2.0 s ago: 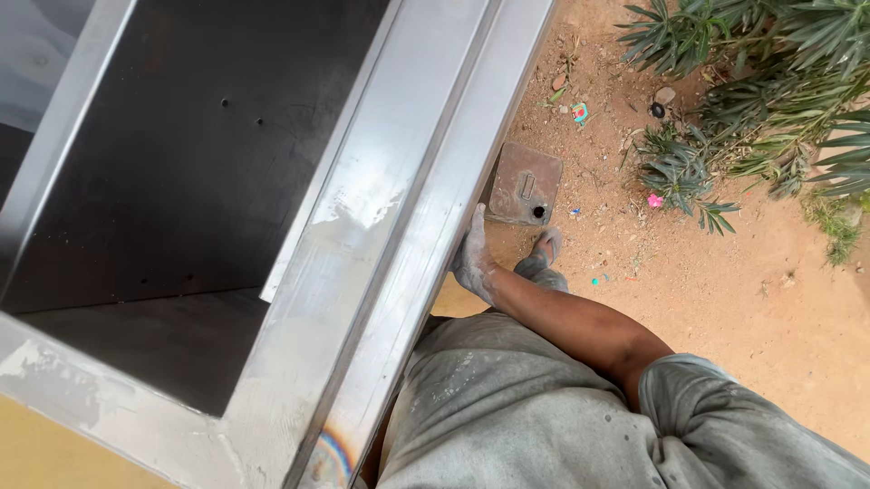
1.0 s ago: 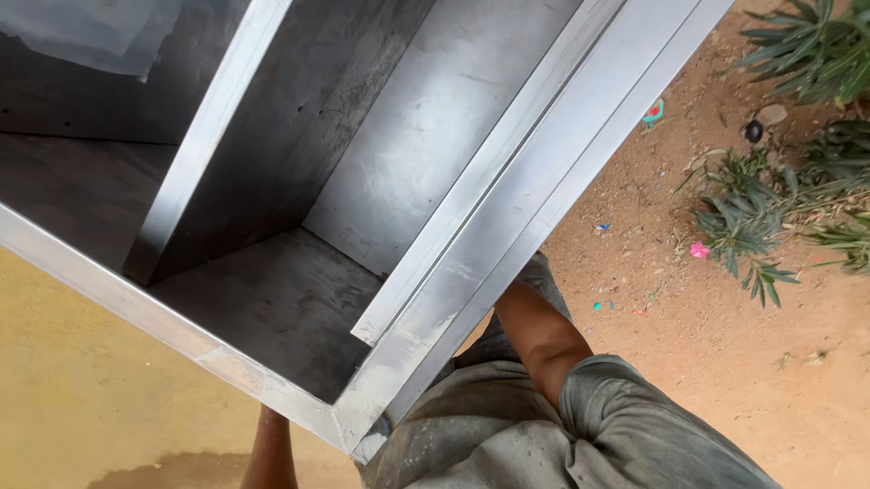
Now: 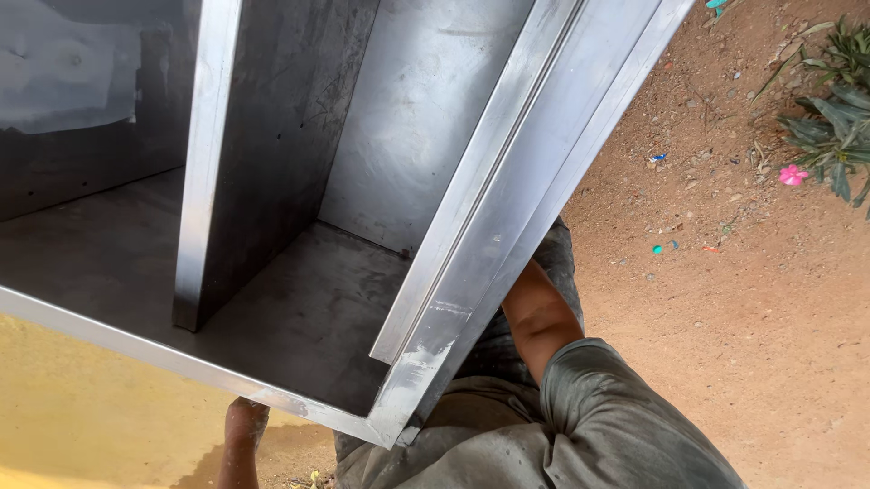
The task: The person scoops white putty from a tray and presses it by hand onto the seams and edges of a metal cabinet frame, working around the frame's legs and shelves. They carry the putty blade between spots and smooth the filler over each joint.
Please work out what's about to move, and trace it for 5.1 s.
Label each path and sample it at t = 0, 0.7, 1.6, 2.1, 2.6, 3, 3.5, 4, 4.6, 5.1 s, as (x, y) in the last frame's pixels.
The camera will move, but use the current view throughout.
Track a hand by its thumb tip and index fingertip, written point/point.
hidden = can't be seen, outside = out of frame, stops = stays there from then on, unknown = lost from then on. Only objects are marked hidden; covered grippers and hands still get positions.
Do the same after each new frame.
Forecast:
left hand: (275, 385)/(264, 385) (249, 351)/(236, 342) (131, 403)/(144, 393) outside outside outside outside unknown
right hand: (489, 171)/(449, 177) (543, 215)/(518, 212) (215, 299)/(245, 278) (17, 260)/(60, 239) outside outside unknown

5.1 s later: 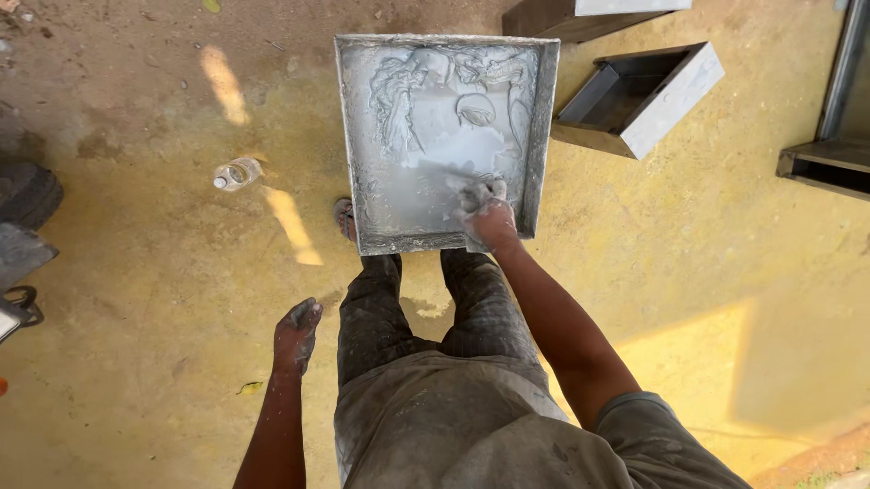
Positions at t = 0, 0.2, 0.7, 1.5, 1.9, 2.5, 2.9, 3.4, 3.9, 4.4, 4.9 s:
wide putty blade: (470, 190) (516, 144) (529, 99) (426, 163) (423, 102) (450, 108) (431, 90) (459, 141) (461, 191) (457, 141) (421, 192)
square metal putty tray: (444, 143) (444, 143) (456, 150) (456, 133) (439, 124) (438, 129) (437, 129) (444, 134) (446, 133) (444, 135) (444, 128)
left hand: (321, 308)/(315, 303) (325, 327)/(317, 324) (327, 341)/(323, 338) (341, 303)/(336, 300) (346, 326)/(338, 325) (431, 230)/(419, 192) (425, 231)/(410, 200) (420, 249)/(414, 226) (431, 249)/(422, 221) (441, 255)/(440, 220) (382, 213)/(379, 193)
right hand: (463, 209)/(475, 184) (515, 135)/(512, 141) (535, 90)/(531, 101) (451, 147)/(432, 149) (460, 101)/(445, 93) (455, 177)/(453, 151) (444, 168)/(443, 134) (460, 176)/(466, 139) (469, 202)/(464, 175) (471, 179)/(469, 149) (438, 210)/(449, 195)

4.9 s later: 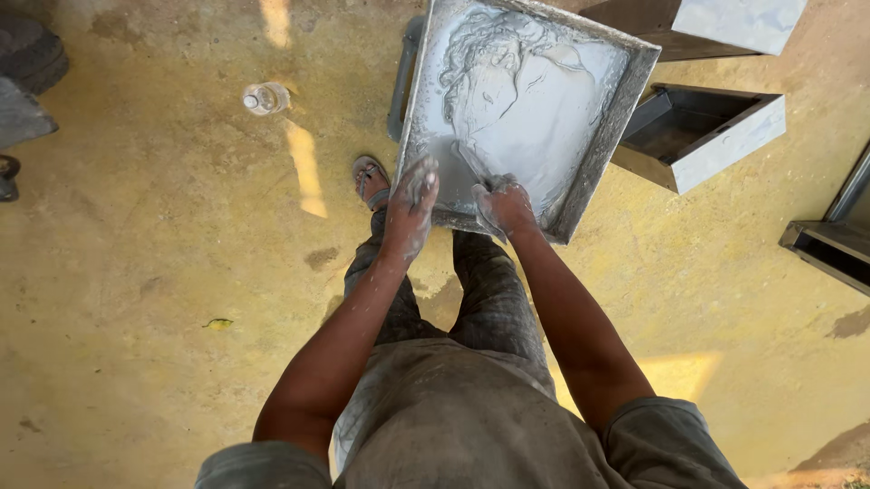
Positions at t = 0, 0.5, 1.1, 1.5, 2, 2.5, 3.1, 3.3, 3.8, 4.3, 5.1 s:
wide putty blade: (477, 168) (581, 205) (585, 260) (619, 201) (602, 251) (690, 408) (779, 457) (854, 467) outside outside outside
left hand: (435, 179)/(432, 158) (435, 124)/(498, 135) (535, 140)/(657, 164) outside (497, 225)/(627, 176) (845, 378)/(809, 317) outside/(834, 460) outside outside outside outside
right hand: (479, 192)/(491, 180) (556, 257)/(575, 214) (578, 315)/(591, 293) (578, 251)/(625, 215) (589, 297)/(594, 237) (716, 449)/(687, 378) outside/(775, 440) outside/(846, 452) outside outside outside

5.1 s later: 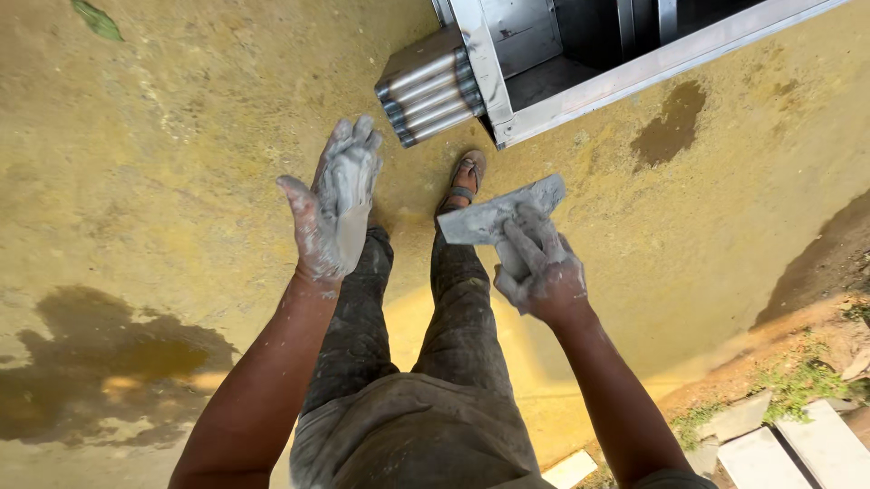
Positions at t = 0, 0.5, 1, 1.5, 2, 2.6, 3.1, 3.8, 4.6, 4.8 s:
wide putty blade: (506, 220) (527, 184) (510, 152) (529, 151) (592, 129) (626, 145) (665, 86) (443, 177) (451, 142) (427, 146)
left hand: (281, 188)/(346, 127) (411, 228)/(460, 199) (410, 222)/(454, 193) (421, 227)/(460, 199) (447, 218)/(481, 197) (491, 202)/(519, 188) (458, 134)/(482, 154) (350, 5)/(373, 70) outside/(342, 59) outside/(338, 57)
right hand: (499, 274)/(504, 231) (516, 212)/(519, 175) (505, 206)/(507, 172) (526, 194)/(527, 161) (579, 172)/(582, 138) (616, 177)/(619, 146) (626, 102)/(649, 87) (414, 173)/(454, 157) (396, 146)/(439, 139) (386, 141)/(428, 133)

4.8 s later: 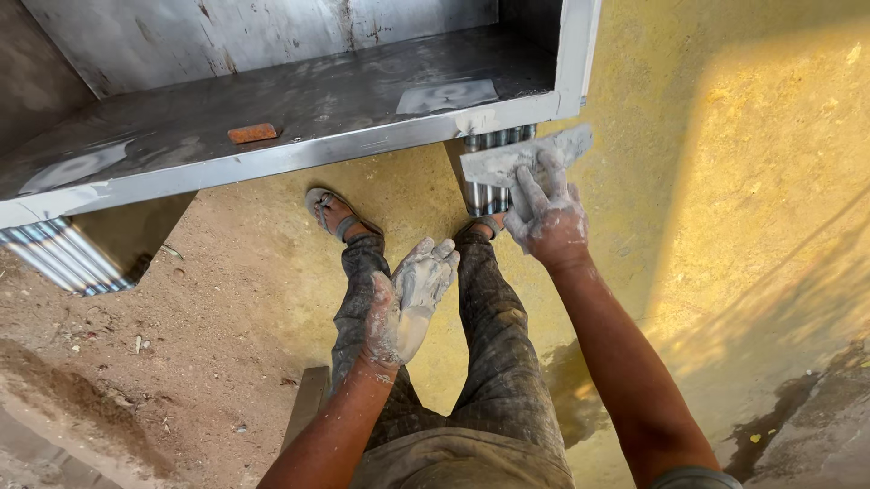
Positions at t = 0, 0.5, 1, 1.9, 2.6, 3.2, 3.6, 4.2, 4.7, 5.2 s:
wide putty blade: (527, 163) (489, 140) (469, 162) (417, 183) (473, 137) (522, 178) (255, 173) (628, 268) (672, 67) (573, 155)
left hand: (377, 279)/(430, 240) (365, 283)/(422, 248) (336, 291)/(395, 255) (269, 273)/(343, 241) (297, 275)/(365, 239) (359, 281)/(414, 259) (348, 316)/(380, 293) (417, 169)/(491, 143) (269, 184)/(369, 121) (375, 225)/(414, 187)
right hand: (506, 201)/(516, 158) (476, 202)/(482, 160) (452, 211)/(456, 168) (401, 227)/(404, 189) (453, 201)/(460, 160) (501, 221)/(507, 178) (265, 228)/(269, 177) (596, 308)/(588, 253) (641, 119)/(657, 98) (566, 197)/(574, 179)

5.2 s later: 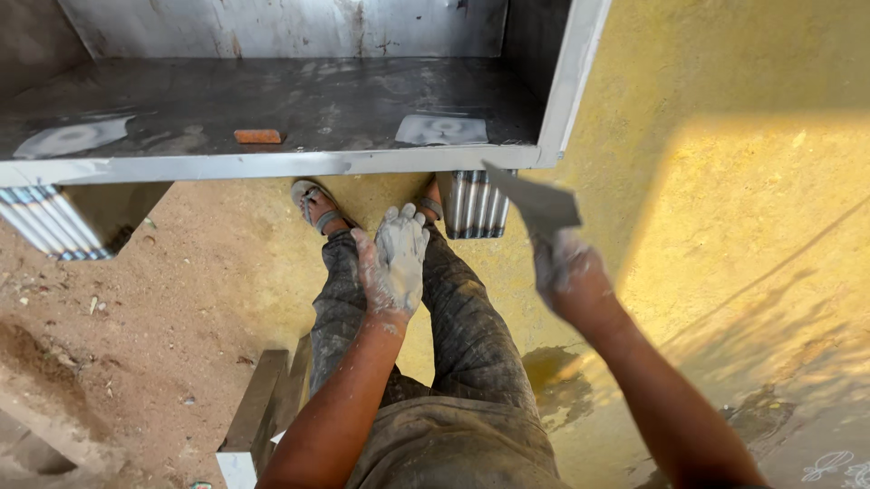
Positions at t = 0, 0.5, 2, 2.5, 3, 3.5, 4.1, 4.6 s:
wide putty blade: (540, 206) (487, 131) (621, 29) (646, 82) (534, 274) (335, 370) outside (14, 142)
left hand: (357, 238)/(398, 206) (295, 264)/(335, 234) (349, 254)/(394, 233) (373, 245)/(412, 232) (372, 235)/(417, 220) (254, 258)/(330, 201) outside/(23, 338) (5, 341)/(74, 282)
right hand: (529, 242)/(537, 227) (517, 177)/(501, 132) (600, 53)/(630, 28) (666, 140)/(647, 82) (568, 297)/(544, 261) (372, 406)/(349, 372) (18, 235)/outside (72, 189)/(21, 160)

